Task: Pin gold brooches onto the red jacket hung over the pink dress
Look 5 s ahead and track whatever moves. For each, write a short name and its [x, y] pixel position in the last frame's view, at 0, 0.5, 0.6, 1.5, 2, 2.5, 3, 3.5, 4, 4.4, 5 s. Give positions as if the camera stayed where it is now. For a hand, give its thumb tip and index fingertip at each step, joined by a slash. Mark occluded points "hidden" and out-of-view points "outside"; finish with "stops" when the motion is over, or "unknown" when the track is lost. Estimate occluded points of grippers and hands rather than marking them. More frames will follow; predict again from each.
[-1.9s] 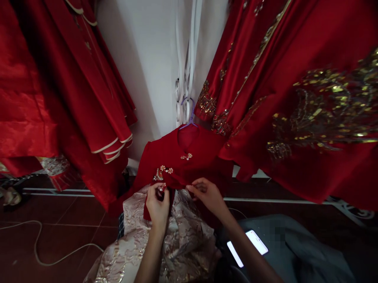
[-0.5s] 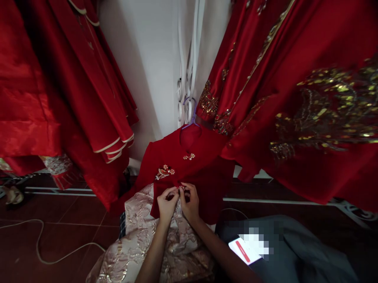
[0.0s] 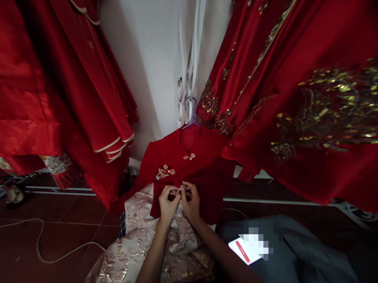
left hand: [179, 193]/[179, 190] [175, 194]/[175, 190] [177, 194]/[178, 190] [178, 190]/[176, 188] [170, 172]/[172, 169] [172, 172]/[174, 171] [193, 160]/[191, 156] [192, 157]/[191, 158] [191, 156]/[190, 154] [191, 157]/[190, 155] [185, 151]/[186, 147]
right hand: [184, 189]/[183, 184] [190, 191]/[187, 187] [190, 191]/[187, 187] [186, 192]/[184, 189] [191, 194]/[188, 194] [191, 195]/[188, 194] [194, 196]/[191, 196] [212, 178]/[210, 179] [205, 147]/[204, 144] [218, 165]/[217, 163] [199, 149]/[195, 144]

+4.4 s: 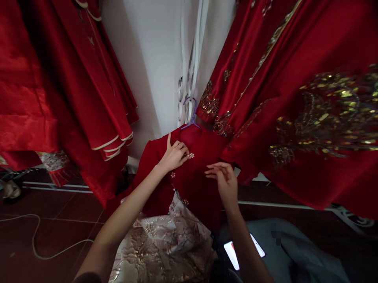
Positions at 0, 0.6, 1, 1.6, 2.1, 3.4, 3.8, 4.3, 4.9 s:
red jacket with gold flower clasps: [186, 173] [186, 172] [182, 147] [142, 188] [145, 192] stops
pink brocade dress: [167, 242] [167, 242] [167, 242] [181, 219] stops
left hand: [190, 157]/[189, 155] [183, 151]/[185, 147] [149, 147]/[149, 136] [141, 170]/[141, 165] [154, 143]/[153, 148] [187, 171]/[186, 173] [170, 159]/[171, 161] [148, 155]/[149, 154] [148, 150]/[149, 150]
right hand: [216, 166]/[215, 165] [198, 150]/[194, 144] [204, 144]/[210, 149] [229, 147]/[226, 150] [241, 145]/[239, 146] [247, 143]/[246, 141] [225, 138]/[223, 137] stops

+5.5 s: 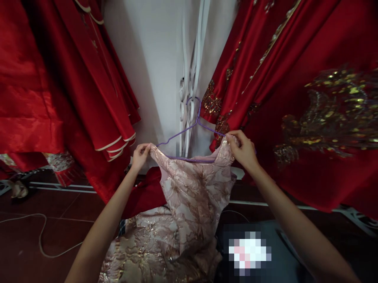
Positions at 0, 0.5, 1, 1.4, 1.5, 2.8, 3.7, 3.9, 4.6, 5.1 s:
red jacket with gold flower clasps: [148, 193] [148, 193] [144, 181] [156, 176] [158, 172] [171, 160] [187, 155] [187, 159] stops
pink brocade dress: [186, 220] [185, 220] [187, 221] [189, 220] [174, 228] stops
left hand: [151, 147]/[152, 146] [149, 173]/[148, 163] [155, 135]/[154, 140] [176, 134]/[173, 139] [171, 134]/[169, 140] [176, 142]/[172, 145] [175, 164]/[175, 157] [188, 170]/[191, 162] [188, 172]/[189, 169] [187, 169]/[188, 170]
right hand: [227, 138]/[226, 137] [225, 139]/[224, 139] [225, 141]/[223, 141] [214, 140]/[224, 148] [203, 146]/[210, 152] [243, 152]/[252, 147] [195, 169]/[197, 166] [191, 169]/[193, 166] [193, 168]/[191, 164] [192, 169]/[190, 159]

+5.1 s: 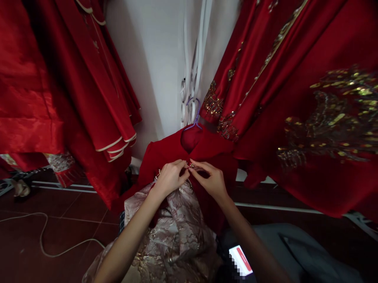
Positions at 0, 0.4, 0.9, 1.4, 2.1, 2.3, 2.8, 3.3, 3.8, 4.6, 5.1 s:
red jacket with gold flower clasps: [189, 161] [189, 164] [190, 168] [190, 172] stops
left hand: [188, 172]/[189, 172] [185, 181]/[190, 168] [180, 190]/[180, 192] unknown
right hand: [193, 171]/[191, 160] [193, 179]/[198, 161] [219, 189]/[226, 192] [186, 179]/[188, 175] [175, 178]/[178, 172] [175, 176]/[177, 171] [175, 172]/[174, 168] [175, 170]/[174, 166] [193, 199]/[194, 193] [189, 191]/[193, 191] [186, 192]/[186, 191]

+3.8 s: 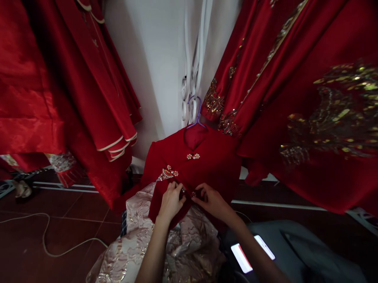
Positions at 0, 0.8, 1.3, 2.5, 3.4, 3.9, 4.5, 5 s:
left hand: [182, 196]/[185, 187] [186, 193]/[184, 192] [184, 193]/[182, 189] [180, 194]/[180, 191] [182, 195]/[182, 192] [184, 195]/[182, 194] [185, 196]/[181, 192] [172, 173]/[173, 171]
right hand: [195, 197]/[196, 192] [192, 190]/[196, 189] [188, 191]/[188, 189] [191, 191]/[190, 187] [190, 197]/[190, 192] [190, 194]/[190, 191] [188, 196]/[188, 192] [189, 199]/[189, 196]

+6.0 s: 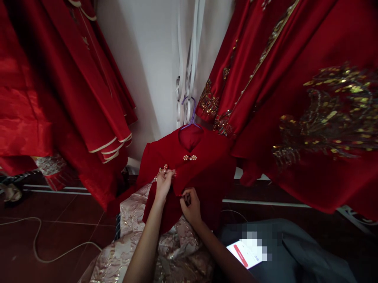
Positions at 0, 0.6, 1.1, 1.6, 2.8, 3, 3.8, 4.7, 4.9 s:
red jacket with gold flower clasps: [187, 175] [188, 174] [188, 175] [185, 175] [142, 194] stops
pink brocade dress: [165, 248] [165, 248] [165, 248] [165, 248] [180, 223] [181, 222] [183, 223] stops
left hand: [173, 170]/[173, 173] [191, 160]/[190, 156] [193, 159]/[196, 158] [171, 152]/[173, 140] [160, 143]/[161, 140] [156, 144]/[156, 147] [190, 169]/[191, 170] [194, 174]/[197, 174] [192, 168]/[196, 165]
right hand: [184, 200]/[183, 197] [184, 200]/[183, 197] [189, 198]/[190, 196] [194, 145]/[197, 141] [227, 145]/[225, 145] [240, 144]/[238, 145] [253, 153]/[249, 151] [241, 139]/[241, 139] [225, 138]/[223, 138]

